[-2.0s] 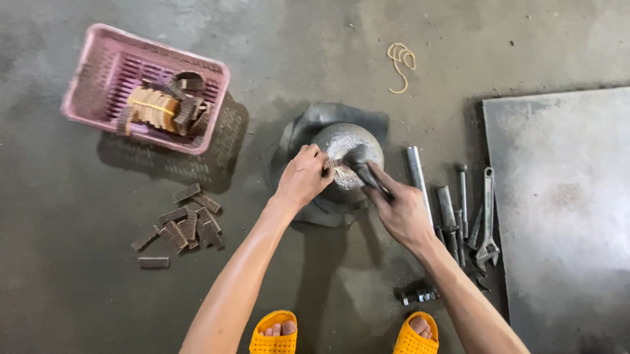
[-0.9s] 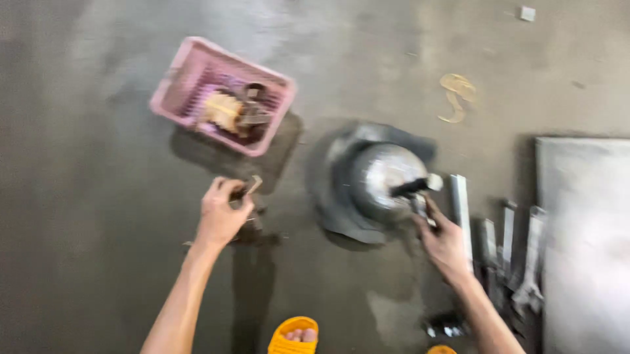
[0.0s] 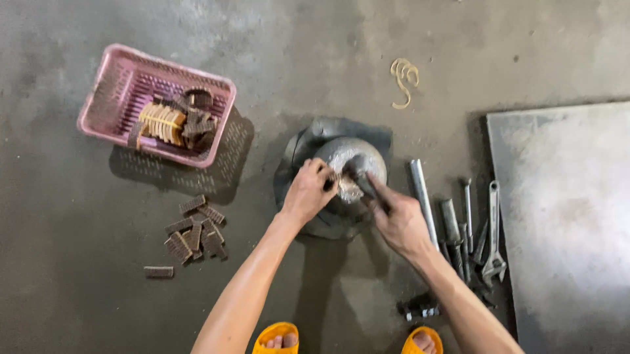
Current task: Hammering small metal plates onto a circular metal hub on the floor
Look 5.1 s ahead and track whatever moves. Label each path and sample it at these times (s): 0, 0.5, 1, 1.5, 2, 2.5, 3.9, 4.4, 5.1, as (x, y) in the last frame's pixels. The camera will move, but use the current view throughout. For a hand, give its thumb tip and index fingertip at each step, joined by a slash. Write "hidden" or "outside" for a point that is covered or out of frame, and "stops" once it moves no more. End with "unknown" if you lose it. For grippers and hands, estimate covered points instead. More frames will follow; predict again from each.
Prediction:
ball-peen hammer: (364, 181) (367, 179) (383, 174) (364, 182) (362, 179) (340, 180) (351, 183) (356, 173) (368, 175)
small ridged brown plate: (335, 181) (337, 176) (349, 180) (338, 176) (329, 169) hidden hidden hidden hidden
left hand: (336, 186)/(333, 180) (333, 181)/(327, 176) (337, 184)/(343, 179) (336, 180)/(335, 172) (324, 172)/(320, 164) (99, 201)/(73, 190) (326, 182)/(323, 173) (327, 181)/(322, 172) (327, 183)/(329, 171)
right hand: (368, 209)/(367, 178) (368, 202)/(371, 174) (380, 197)/(389, 168) (371, 203)/(370, 175) (370, 203)/(369, 175) (348, 205)/(349, 177) (357, 203)/(358, 178) (363, 200)/(362, 172) (367, 198)/(374, 172)

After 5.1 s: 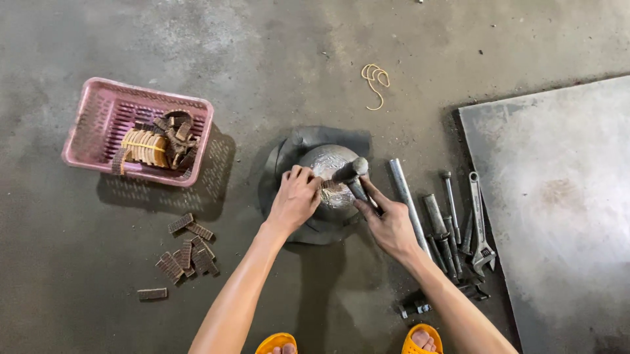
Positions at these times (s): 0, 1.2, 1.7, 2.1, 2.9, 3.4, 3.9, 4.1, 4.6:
ball-peen hammer: (355, 182) (338, 196) (331, 189) (349, 187) (349, 174) (358, 176) (357, 178) (364, 181) (347, 190)
small ridged brown plate: (328, 184) (202, 154) hidden hidden hidden hidden hidden hidden hidden
small ridged brown plate: (181, 223) (181, 223) (181, 223) (216, 200) (328, 180) (331, 183) (333, 184) (333, 188) (326, 187)
left hand: (319, 193)/(320, 182) (214, 164)/(197, 155) (129, 256)/(119, 240) (217, 213)/(208, 207) (327, 190)/(321, 183) (327, 191)/(321, 186) (325, 194)/(340, 182) (321, 196)/(327, 185) (327, 194)/(324, 185)
right hand: (356, 204)/(361, 179) (348, 216)/(343, 190) (340, 212)/(338, 184) (351, 210)/(353, 183) (358, 200)/(356, 175) (360, 200)/(363, 171) (360, 203)/(364, 176) (365, 205)/(370, 179) (357, 204)/(356, 184)

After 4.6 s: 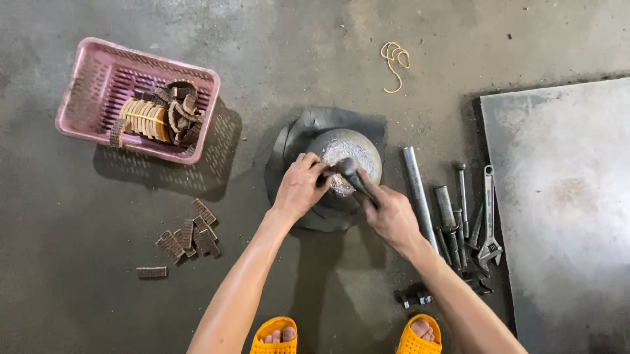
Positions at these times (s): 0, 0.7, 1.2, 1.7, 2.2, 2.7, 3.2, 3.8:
ball-peen hammer: (352, 178) (362, 171) (342, 174) (351, 175) (378, 169) (362, 165) (370, 167) (374, 172)
small ridged brown plate: (329, 172) (286, 140) (142, 96) stops
small ridged brown plate: (187, 234) (187, 234) (161, 232) (175, 203) (337, 166) (333, 166) (338, 166) (338, 170)
left hand: (329, 179)/(326, 169) (286, 152)/(279, 143) (153, 216)/(136, 217) (177, 212)/(177, 205) (337, 171)/(332, 161) (334, 175)/(330, 168) (331, 173)/(328, 168) (327, 181)/(333, 169)
right hand: (362, 194)/(362, 172) (364, 196)/(368, 168) (343, 195)/(348, 171) (354, 199)/(358, 173) (378, 193)/(385, 168) (368, 195)/(368, 166) (370, 190)/(373, 162) (375, 196)/(382, 169)

